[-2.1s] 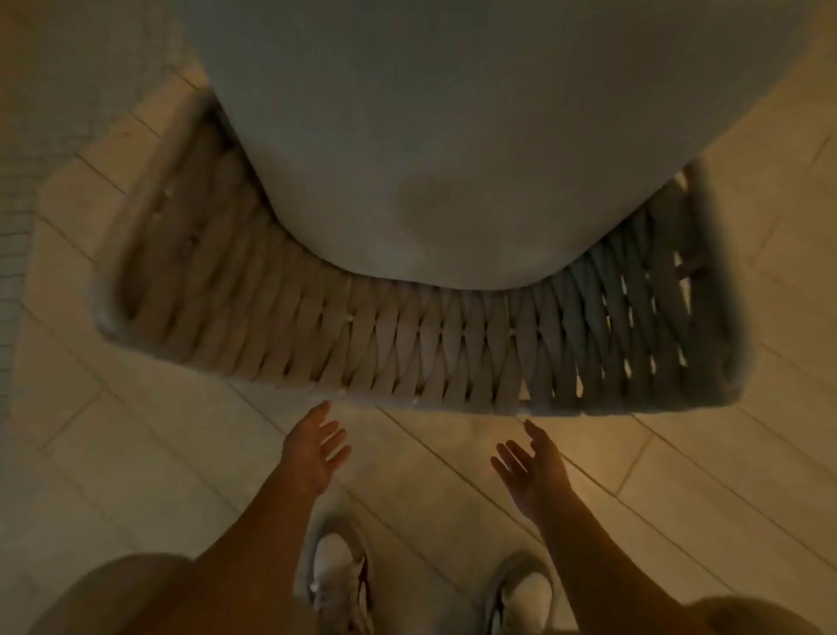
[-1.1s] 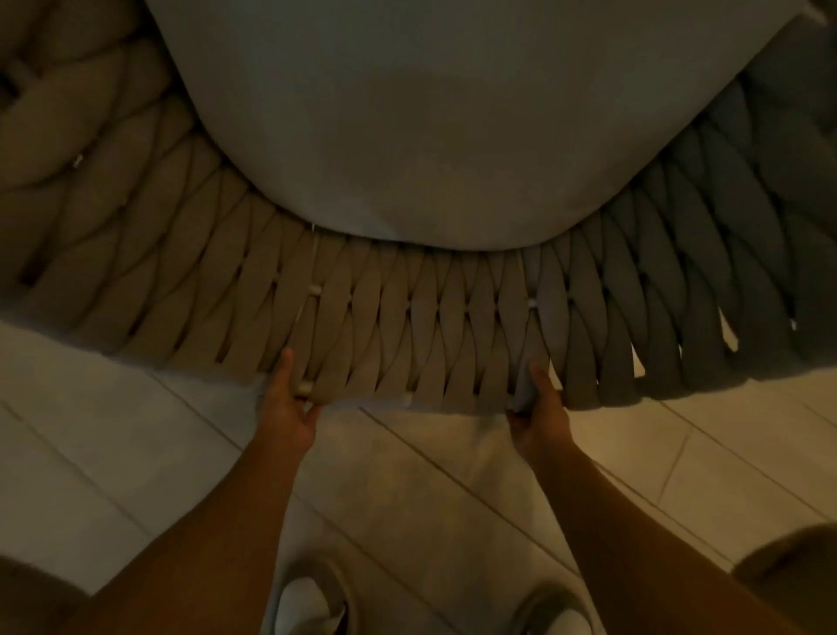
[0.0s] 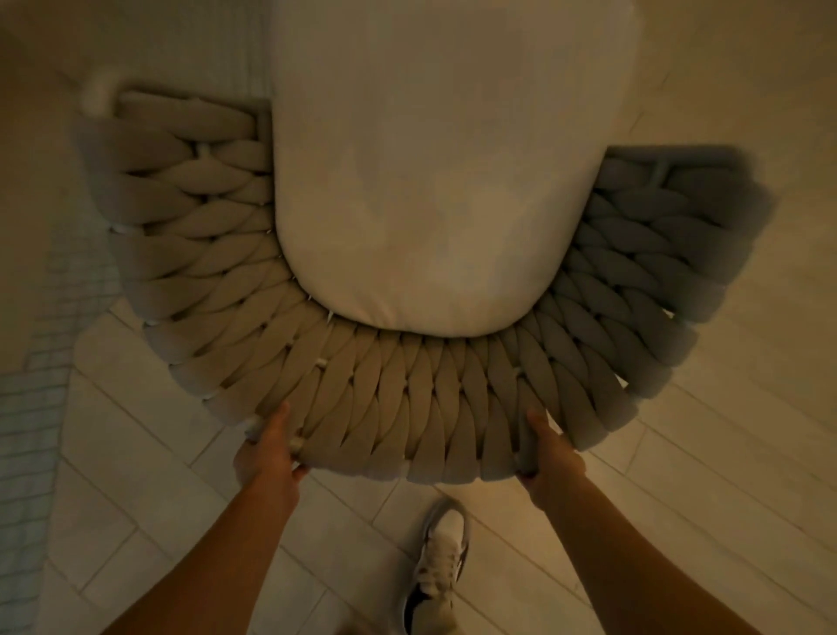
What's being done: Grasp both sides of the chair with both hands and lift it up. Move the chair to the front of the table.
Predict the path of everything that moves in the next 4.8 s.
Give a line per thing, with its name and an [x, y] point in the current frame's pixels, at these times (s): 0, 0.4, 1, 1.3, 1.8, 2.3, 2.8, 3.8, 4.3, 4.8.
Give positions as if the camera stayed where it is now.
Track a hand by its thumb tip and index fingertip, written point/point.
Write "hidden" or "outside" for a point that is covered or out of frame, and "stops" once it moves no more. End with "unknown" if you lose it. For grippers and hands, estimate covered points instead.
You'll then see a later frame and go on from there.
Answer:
woven grey armchair with beige cushion: [429, 229] [431, 113] [429, 22] [434, 17] outside outside outside [204, 19] [31, 68] outside
left hand: [290, 399]/[286, 412] [254, 226]/[242, 267] outside outside outside outside [222, 10]/[185, 18] [39, 130]/[5, 155] outside outside
right hand: [530, 404]/[540, 429] [612, 225]/[622, 263] [626, 20]/[643, 52] outside/[631, 26] outside outside outside outside outside outside

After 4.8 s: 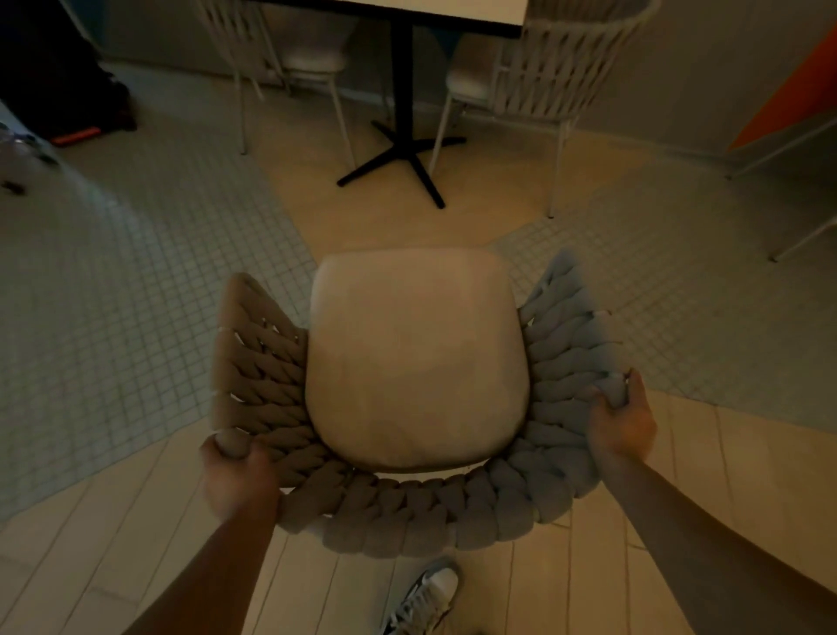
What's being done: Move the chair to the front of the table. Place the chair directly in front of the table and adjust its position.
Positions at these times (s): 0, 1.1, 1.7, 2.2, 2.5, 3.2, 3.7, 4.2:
woven grey armchair with beige cushion: [417, 395] [343, 345] [311, 242] [292, 206] [291, 199] [282, 188] [297, 143] [306, 116]
left hand: [253, 442]/[227, 440] [189, 400]/[172, 408] [180, 290]/[164, 304] [164, 235]/[144, 240] [164, 217]/[150, 218] [162, 193]/[152, 197] [193, 140]/[182, 147] [208, 108]/[197, 116]
right hand: [594, 385]/[632, 368] [511, 325]/[544, 307] [454, 224]/[485, 211] [421, 218]/[458, 211] [410, 224]/[450, 221] [399, 213]/[436, 211] [409, 164]/[443, 164] [410, 140]/[441, 140]

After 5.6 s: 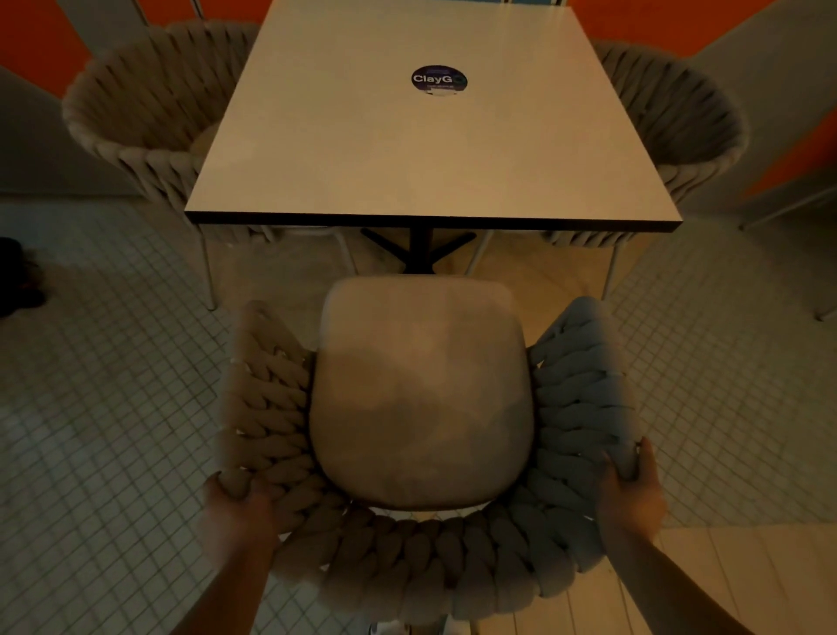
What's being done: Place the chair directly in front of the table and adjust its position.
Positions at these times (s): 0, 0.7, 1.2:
woven grey armchair with beige cushion: [421, 432] [434, 436] [441, 428]
left hand: [258, 476]/[232, 479] [271, 474]/[245, 476] [283, 469]/[257, 471]
right hand: [607, 452]/[645, 436] [620, 454]/[661, 440] [625, 447]/[665, 433]

